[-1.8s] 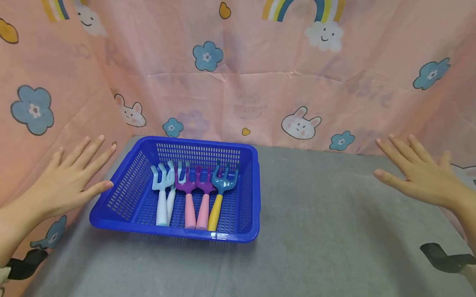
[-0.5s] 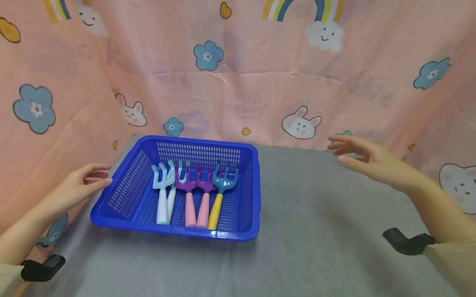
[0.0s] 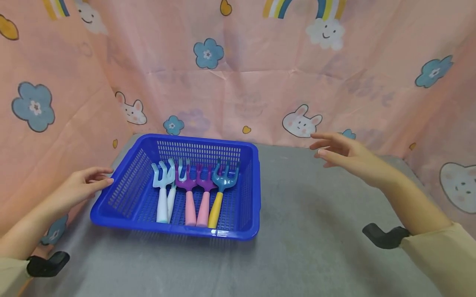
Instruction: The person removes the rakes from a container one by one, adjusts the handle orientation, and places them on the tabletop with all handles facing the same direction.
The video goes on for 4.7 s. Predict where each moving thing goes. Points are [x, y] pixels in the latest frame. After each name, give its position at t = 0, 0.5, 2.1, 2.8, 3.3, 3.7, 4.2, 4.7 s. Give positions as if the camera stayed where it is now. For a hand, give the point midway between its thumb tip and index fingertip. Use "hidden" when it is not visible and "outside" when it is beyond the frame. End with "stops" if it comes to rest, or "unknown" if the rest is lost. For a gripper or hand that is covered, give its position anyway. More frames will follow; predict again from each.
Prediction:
right hand: [320, 145] [291, 153] [226, 183] [226, 195] [227, 196] [223, 200] [220, 201] [222, 195]

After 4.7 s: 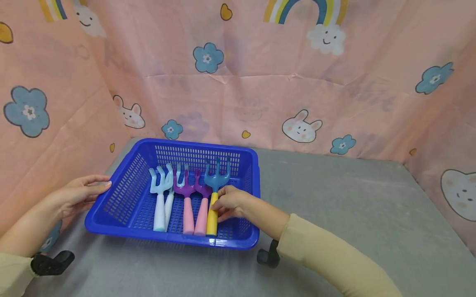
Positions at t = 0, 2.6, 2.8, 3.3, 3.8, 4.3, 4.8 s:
blue toy rake with yellow handle: [215, 197] [233, 168] [239, 167] [249, 163] [254, 161] [260, 160] [264, 161]
right hand: [220, 201] [240, 172] [245, 170] [254, 167] [260, 165] [264, 164] [269, 165]

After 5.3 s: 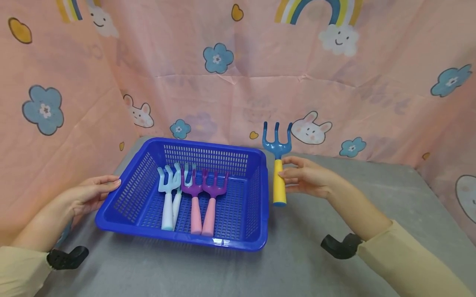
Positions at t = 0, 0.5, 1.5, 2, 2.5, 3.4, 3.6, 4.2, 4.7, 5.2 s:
blue toy rake with yellow handle: [278, 163] [281, 166] [283, 171] [284, 174] [285, 177] [282, 181] [281, 183] [278, 187] stops
right hand: [283, 167] [285, 170] [288, 174] [289, 177] [289, 180] [286, 184] [286, 185] [284, 189] stops

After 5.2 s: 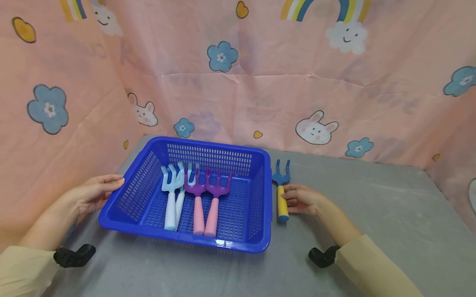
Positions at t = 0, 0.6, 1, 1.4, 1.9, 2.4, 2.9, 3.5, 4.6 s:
right hand: [286, 191] [284, 192] [285, 192] [285, 192] [287, 191] [290, 185] [293, 175] [288, 165] [270, 159]

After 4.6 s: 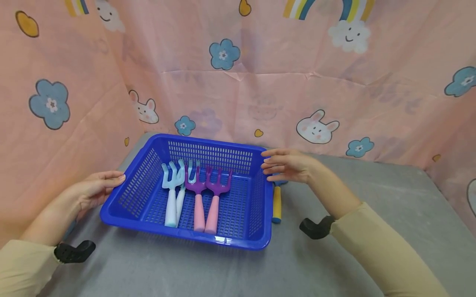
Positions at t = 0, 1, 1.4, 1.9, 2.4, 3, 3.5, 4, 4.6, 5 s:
right hand: [271, 158] [255, 164] [249, 166] [239, 162] [229, 157] [217, 161] [213, 168] [214, 178] [225, 197] [221, 201]

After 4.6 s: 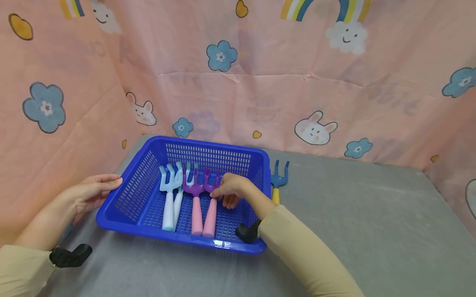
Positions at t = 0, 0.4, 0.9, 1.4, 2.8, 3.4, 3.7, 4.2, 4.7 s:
purple toy rake with pink handle: [213, 201] [213, 201] [210, 196] [206, 187] [210, 168] [213, 164] [215, 162] [219, 159] [223, 157]
right hand: [223, 199] [219, 203] [215, 198] [210, 186] [214, 165] [218, 161] [220, 160] [223, 157] [228, 155]

